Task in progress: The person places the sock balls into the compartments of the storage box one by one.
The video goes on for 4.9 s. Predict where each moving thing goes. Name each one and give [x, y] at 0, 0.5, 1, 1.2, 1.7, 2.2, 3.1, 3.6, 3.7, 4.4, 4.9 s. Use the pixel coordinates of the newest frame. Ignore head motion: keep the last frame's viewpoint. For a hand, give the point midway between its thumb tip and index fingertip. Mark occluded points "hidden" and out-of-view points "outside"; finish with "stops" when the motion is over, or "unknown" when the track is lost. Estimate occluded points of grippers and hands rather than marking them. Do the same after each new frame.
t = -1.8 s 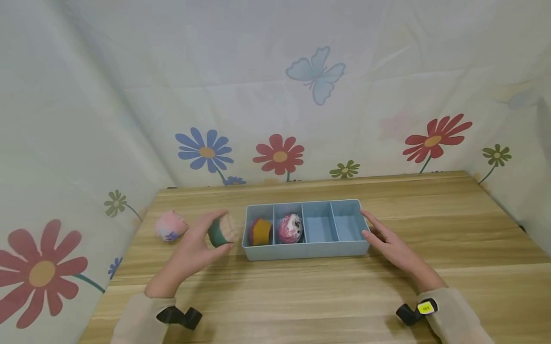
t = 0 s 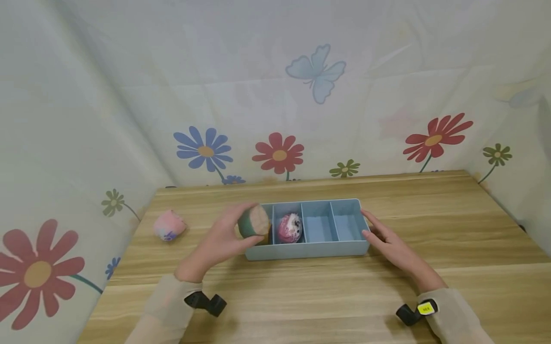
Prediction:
green and beige sock ball: [253, 222] [261, 221] [274, 220] [279, 220] [292, 222] [306, 224] [314, 221] [315, 222] [315, 222] [319, 224] [318, 229]
left hand: [256, 220] [264, 219] [277, 219] [282, 219] [294, 220] [308, 223] [315, 219] [316, 220] [316, 220] [320, 222] [316, 225]

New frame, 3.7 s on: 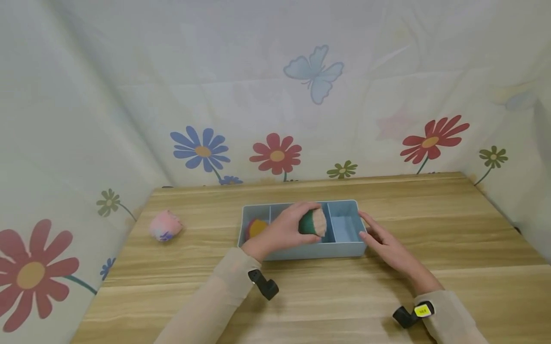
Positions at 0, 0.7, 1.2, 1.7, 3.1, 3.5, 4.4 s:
left hand: [314, 221] [318, 223] [313, 226] [310, 223] [270, 217] [256, 215] [225, 218]

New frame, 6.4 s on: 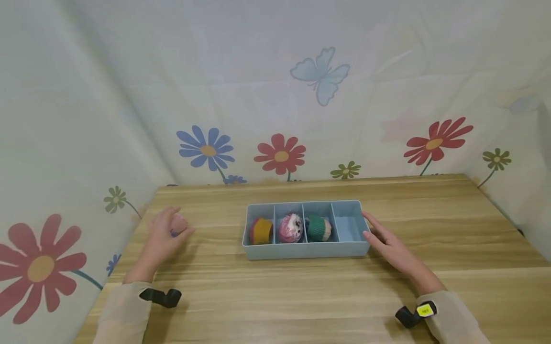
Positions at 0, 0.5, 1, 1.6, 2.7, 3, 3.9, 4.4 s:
light pink sock ball with blue patch: [174, 224] [173, 223] [173, 222] [173, 222] [171, 221] [172, 220] [181, 215] [187, 212]
left hand: [184, 217] [178, 218] [174, 217] [174, 215] [171, 213] [174, 213] [184, 210] [188, 207]

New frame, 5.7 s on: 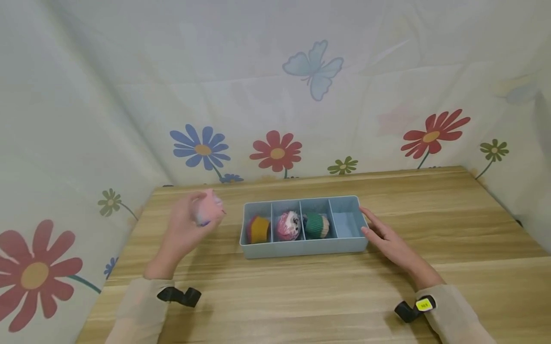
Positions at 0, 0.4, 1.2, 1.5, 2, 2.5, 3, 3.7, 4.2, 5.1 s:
light pink sock ball with blue patch: [208, 208] [220, 209] [248, 204] [260, 204] [275, 204] [289, 205] [310, 209] [334, 216] [345, 215] [351, 218]
left hand: [211, 207] [221, 208] [248, 204] [261, 202] [276, 203] [291, 204] [310, 209] [333, 215] [343, 215] [350, 216]

